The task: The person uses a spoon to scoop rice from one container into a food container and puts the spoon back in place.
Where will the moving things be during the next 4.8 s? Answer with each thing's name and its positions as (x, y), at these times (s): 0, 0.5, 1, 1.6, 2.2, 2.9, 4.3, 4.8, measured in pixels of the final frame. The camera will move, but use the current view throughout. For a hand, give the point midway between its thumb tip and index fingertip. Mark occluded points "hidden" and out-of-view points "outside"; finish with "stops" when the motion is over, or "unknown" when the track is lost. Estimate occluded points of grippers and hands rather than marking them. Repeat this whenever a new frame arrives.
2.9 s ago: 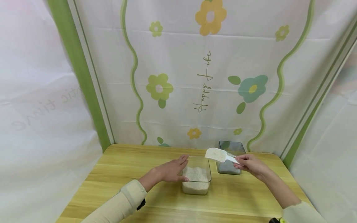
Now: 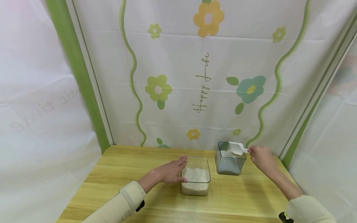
white plastic scoop spoon: (240, 149) (240, 147) (216, 158) (199, 173) (196, 174) (192, 168) (194, 175) (196, 174)
right hand: (250, 154) (250, 153) (227, 161) (207, 168) (200, 168) (198, 162) (201, 174) (206, 176)

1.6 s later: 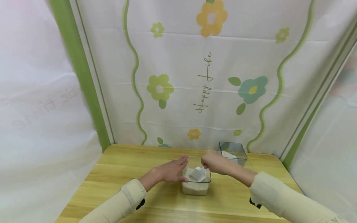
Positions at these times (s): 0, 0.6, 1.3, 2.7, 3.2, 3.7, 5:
white plastic scoop spoon: (200, 173) (197, 174) (193, 168) (194, 175) (197, 174) (201, 170) (226, 156)
right hand: (209, 168) (201, 168) (199, 162) (202, 174) (207, 176) (210, 176) (234, 164)

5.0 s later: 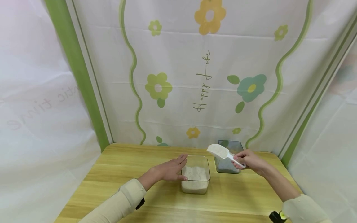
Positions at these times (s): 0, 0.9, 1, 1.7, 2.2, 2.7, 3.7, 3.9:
white plastic scoop spoon: (225, 154) (244, 148) (244, 148) (243, 148) (243, 147) (244, 147) (241, 147) (240, 147)
right hand: (233, 162) (253, 156) (253, 156) (252, 154) (253, 154) (254, 154) (250, 154) (251, 155)

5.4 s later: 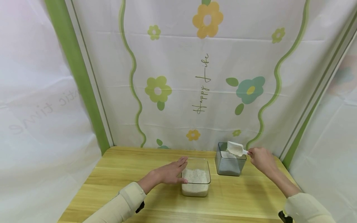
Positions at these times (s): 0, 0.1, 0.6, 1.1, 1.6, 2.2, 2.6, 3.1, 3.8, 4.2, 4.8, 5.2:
white plastic scoop spoon: (239, 150) (239, 150) (239, 148) (239, 147) (211, 163) (191, 167) (194, 176) (197, 176) (195, 174) (198, 173) (203, 173) (206, 168)
right hand: (250, 157) (251, 157) (252, 155) (250, 154) (222, 165) (203, 168) (200, 171) (204, 176) (203, 176) (207, 176) (211, 178) (215, 175)

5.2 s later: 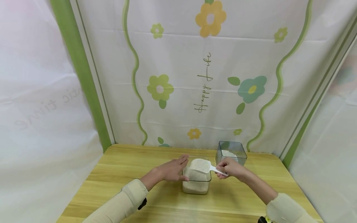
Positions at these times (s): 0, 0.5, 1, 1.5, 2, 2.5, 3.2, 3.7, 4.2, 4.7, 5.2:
white plastic scoop spoon: (208, 167) (213, 161) (227, 154) (239, 149) (244, 149) (241, 149) (240, 149) (238, 149) (239, 150) (239, 147) (228, 145)
right hand: (216, 173) (223, 168) (236, 162) (249, 156) (254, 155) (250, 156) (250, 155) (250, 155) (249, 154) (253, 152) (241, 151)

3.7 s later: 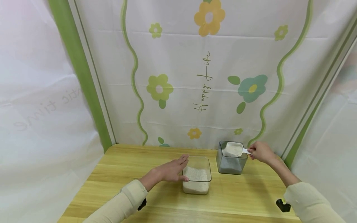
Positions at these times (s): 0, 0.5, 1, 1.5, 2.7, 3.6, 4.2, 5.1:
white plastic scoop spoon: (239, 149) (239, 150) (240, 147) (228, 145) (192, 166) (195, 173) (199, 171) (206, 167)
right hand: (250, 155) (250, 154) (254, 152) (241, 151) (200, 168) (203, 173) (207, 173) (215, 172)

